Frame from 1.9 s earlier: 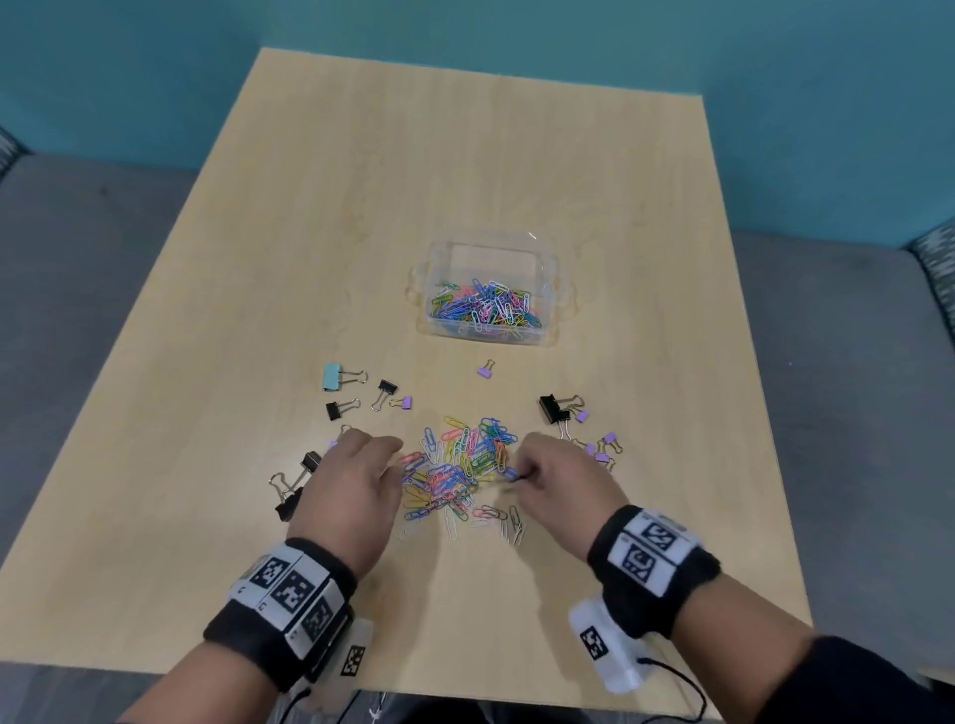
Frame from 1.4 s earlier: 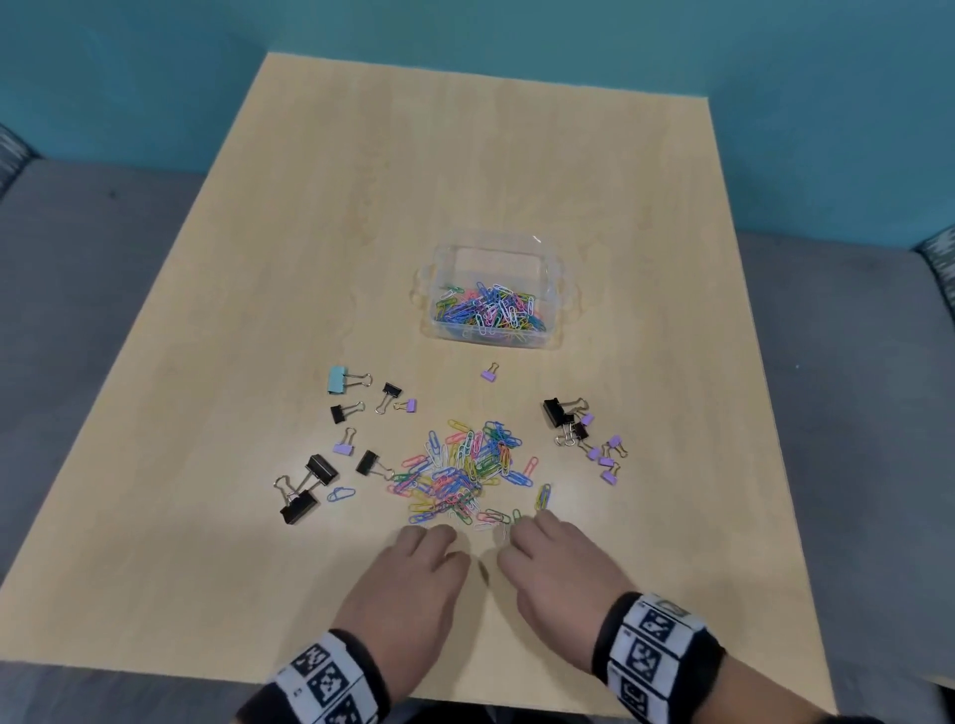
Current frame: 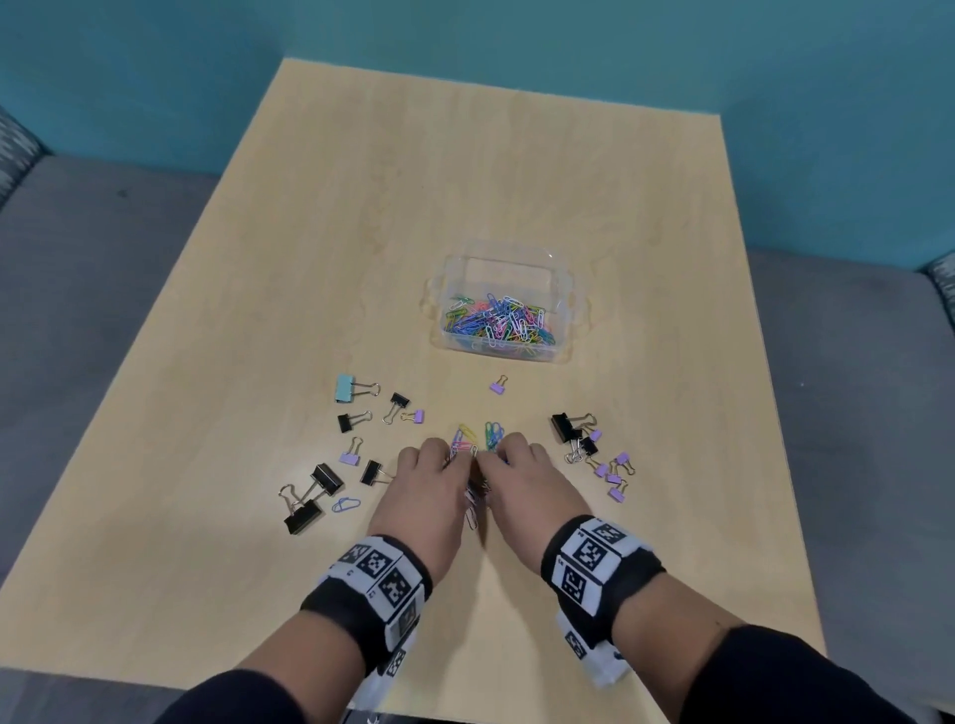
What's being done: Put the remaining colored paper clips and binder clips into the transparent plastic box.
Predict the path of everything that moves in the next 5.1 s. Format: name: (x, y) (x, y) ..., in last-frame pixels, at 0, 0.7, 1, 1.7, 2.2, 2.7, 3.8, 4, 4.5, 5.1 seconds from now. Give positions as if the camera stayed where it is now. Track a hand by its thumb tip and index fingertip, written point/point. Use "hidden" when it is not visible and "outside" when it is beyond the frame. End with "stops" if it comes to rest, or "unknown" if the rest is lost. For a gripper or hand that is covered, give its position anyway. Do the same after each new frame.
pile of colored paper clips: (475, 460) (480, 470) (480, 465) (484, 477) (483, 484) (477, 471) (484, 475) (484, 475) (486, 495) (477, 483)
medium black binder clip: (373, 473) (373, 473) hidden hidden hidden (435, 418) hidden hidden (434, 420) (434, 420)
left hand: (451, 517)/(464, 470) (445, 474)/(449, 474) (450, 436)/(458, 436) (443, 362)/(456, 354) (437, 523)/(431, 473) (454, 486)/(466, 464) (472, 315)/(474, 318) (487, 303)/(485, 288) (442, 494)/(473, 460) (458, 505)/(463, 448)
right hand: (500, 498)/(484, 468) (534, 488)/(516, 485) (514, 450)/(518, 457) (542, 390)/(527, 389) (542, 515)/(527, 461) (507, 487)/(488, 465) (533, 317)/(542, 317) (525, 292)/(525, 286) (525, 497)/(500, 461) (494, 504)/(492, 453)

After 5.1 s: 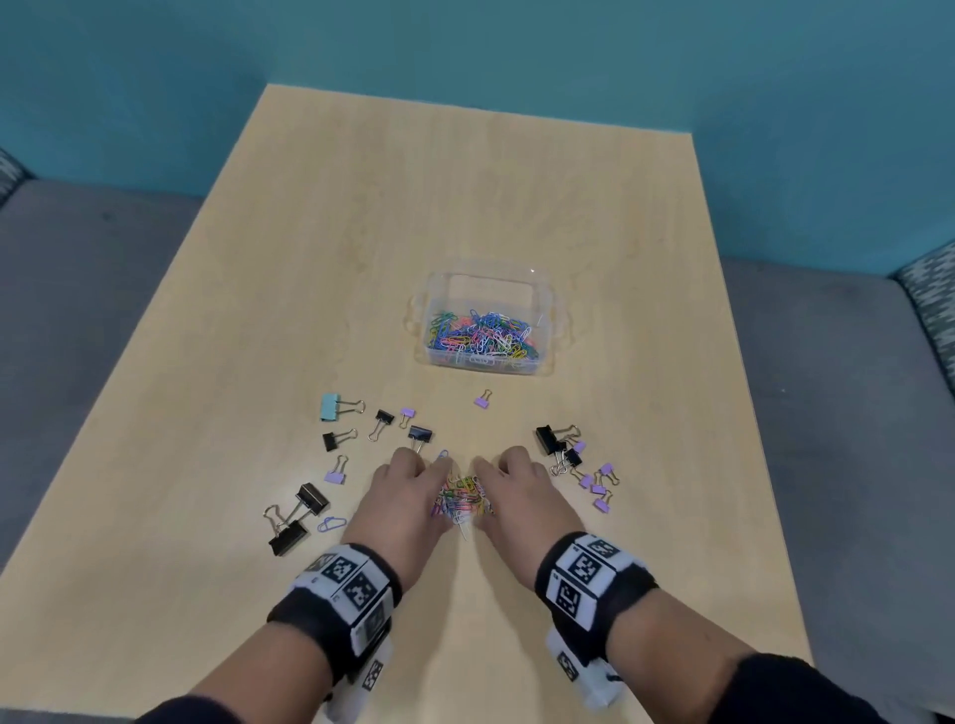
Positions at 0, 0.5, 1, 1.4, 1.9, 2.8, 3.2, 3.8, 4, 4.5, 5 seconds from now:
pile of colored paper clips: (463, 497) (467, 497) (472, 494) (479, 488) (479, 488) (453, 498) (461, 519) (465, 515) (461, 504) (466, 508) (471, 512)
left hand: (444, 520)/(448, 462) (435, 507)/(433, 504) (433, 485)/(435, 490) (450, 338)/(450, 338) (405, 406)/(415, 396) (414, 540)/(419, 519) (421, 529)/(442, 499) (447, 543)/(449, 483) (446, 518)/(449, 494) (432, 502)/(434, 506) (450, 405)/(446, 408)
right hand: (481, 518)/(477, 467) (518, 505)/(492, 494) (506, 484)/(505, 490) (520, 343)/(523, 340) (523, 413)/(512, 397) (507, 566)/(481, 522) (494, 526)/(455, 479) (482, 542)/(477, 481) (487, 518)/(475, 495) (516, 503)/(504, 504) (524, 411)/(521, 413)

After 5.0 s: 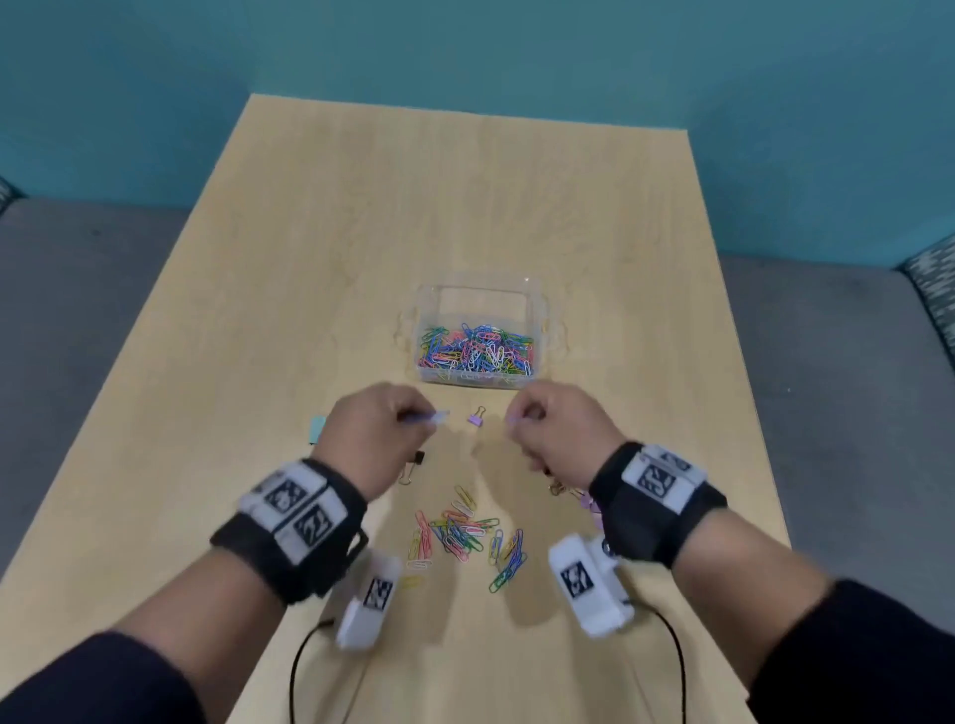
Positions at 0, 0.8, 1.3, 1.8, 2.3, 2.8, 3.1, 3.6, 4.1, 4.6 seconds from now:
left hand: (439, 430)/(435, 433) (398, 597)/(401, 529) (430, 559)/(437, 489) (440, 524)/(433, 523) (409, 529)/(425, 527) (417, 478)/(425, 473) (438, 335)/(446, 331) (429, 533)/(457, 515) (421, 574)/(415, 508) (438, 548)/(437, 544)
right hand: (517, 433)/(513, 435) (519, 592)/(507, 530) (484, 557)/(480, 489) (516, 531)/(485, 519) (518, 560)/(503, 533) (500, 469)/(508, 479) (511, 335)/(511, 339) (537, 555)/(500, 516) (525, 579)/(507, 511) (507, 547)/(483, 541)

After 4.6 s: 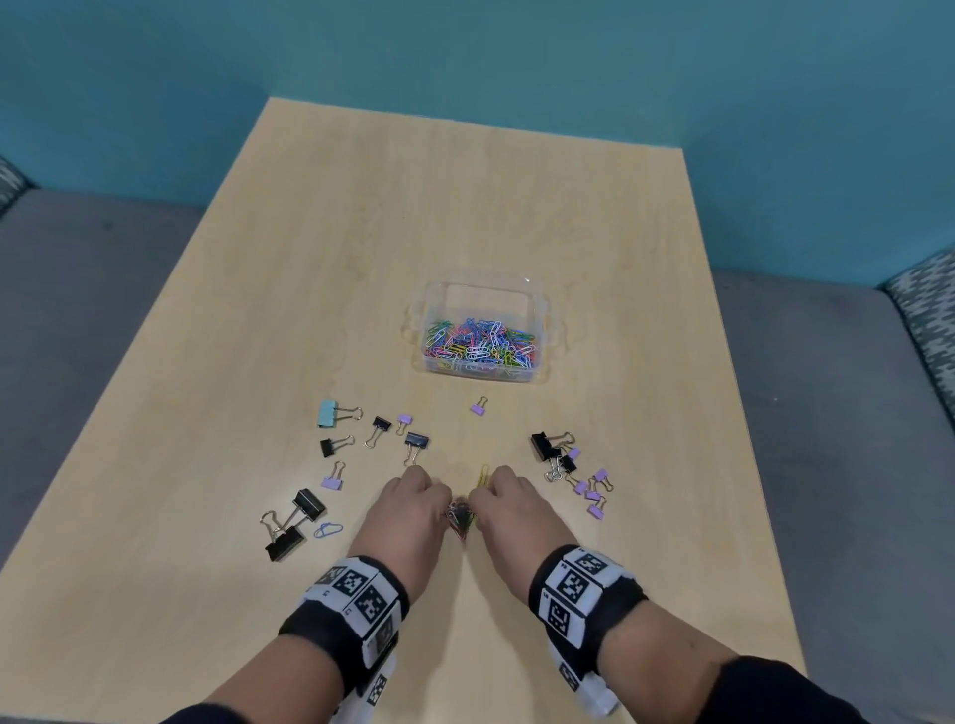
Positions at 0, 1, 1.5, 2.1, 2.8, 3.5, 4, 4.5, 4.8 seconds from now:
left hand: (439, 529)/(439, 524) (426, 433)/(424, 431) (438, 360)/(440, 340) (418, 561)/(431, 523) (442, 515)/(451, 510) (440, 502)/(442, 503) (464, 335)/(461, 329) (435, 489)/(433, 460) (465, 538)/(455, 484)
right hand: (506, 528)/(483, 521) (527, 435)/(520, 430) (530, 361)/(517, 342) (528, 560)/(486, 519) (493, 522)/(475, 512) (499, 495)/(498, 497) (523, 351)/(526, 352) (523, 499)/(509, 475) (489, 546)/(488, 490)

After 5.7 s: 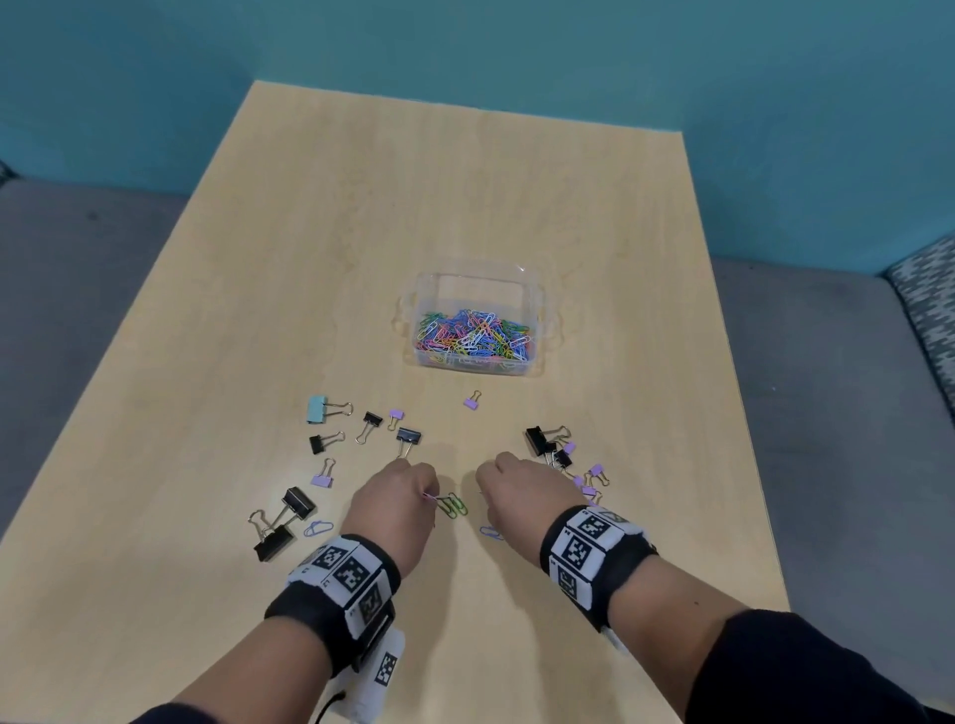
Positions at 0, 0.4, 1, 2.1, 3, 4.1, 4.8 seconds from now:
pile of colored paper clips: (451, 506) (452, 507) (452, 507) (454, 502) (456, 494) (444, 474) hidden
blue paper clip: (491, 533) (491, 533) (491, 533) (488, 516) hidden (489, 498) (489, 498)
left hand: (422, 495)/(432, 498) (419, 458)/(423, 459) (426, 398)/(427, 384) (439, 503)/(427, 499) (437, 507)/(455, 486) (434, 488)/(430, 485) (447, 432)/(445, 427)
right hand: (517, 525)/(506, 508) (520, 446)/(516, 451) (521, 401)/(515, 400) (508, 507)/(501, 504) (508, 511)/(479, 498) (527, 496)/(528, 489) (504, 432)/(496, 426)

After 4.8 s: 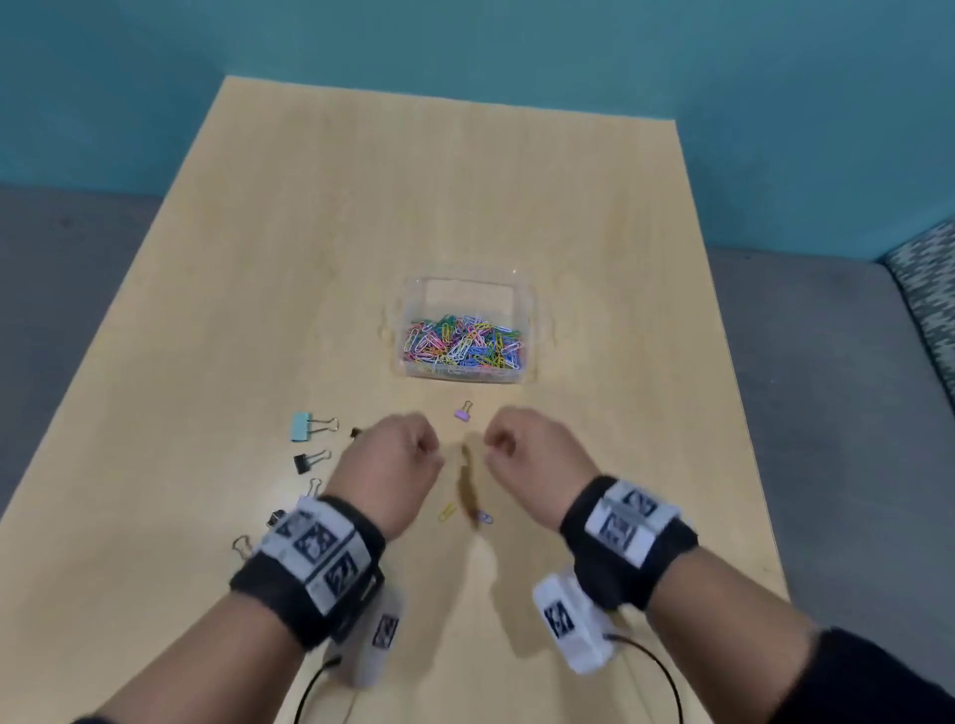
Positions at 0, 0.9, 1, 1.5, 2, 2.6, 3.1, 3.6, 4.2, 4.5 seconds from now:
large black binder clip: (258, 570) (258, 570) (258, 570) (258, 570) (258, 570) (258, 570) (272, 566) (273, 576) (246, 547) (257, 518)
small purple binder clip: (594, 482) (594, 482) (594, 482) (594, 482) (594, 482) (594, 484) (643, 509) hidden hidden hidden
blue paper clip: (483, 517) (492, 510) (501, 492) hidden hidden hidden hidden hidden hidden hidden
yellow paper clip: (446, 514) (469, 519) hidden hidden hidden hidden hidden hidden hidden hidden
left hand: (436, 449)/(434, 443) (458, 517)/(461, 512) (472, 516)/(471, 499) (454, 491)/(475, 479) (368, 365)/(372, 351) (271, 575)/(240, 571) (268, 577)/(259, 579) (293, 570)/(269, 583) (231, 560)/(236, 538) (283, 521)/(263, 531)
right hand: (496, 446)/(488, 441) (506, 509)/(496, 502) (510, 497)/(503, 486) (510, 332)/(501, 321) (595, 493)/(603, 489) (598, 531)/(600, 507) (627, 487)/(622, 483) (587, 480)/(593, 473) (599, 485)/(605, 485) (610, 481)/(608, 479)

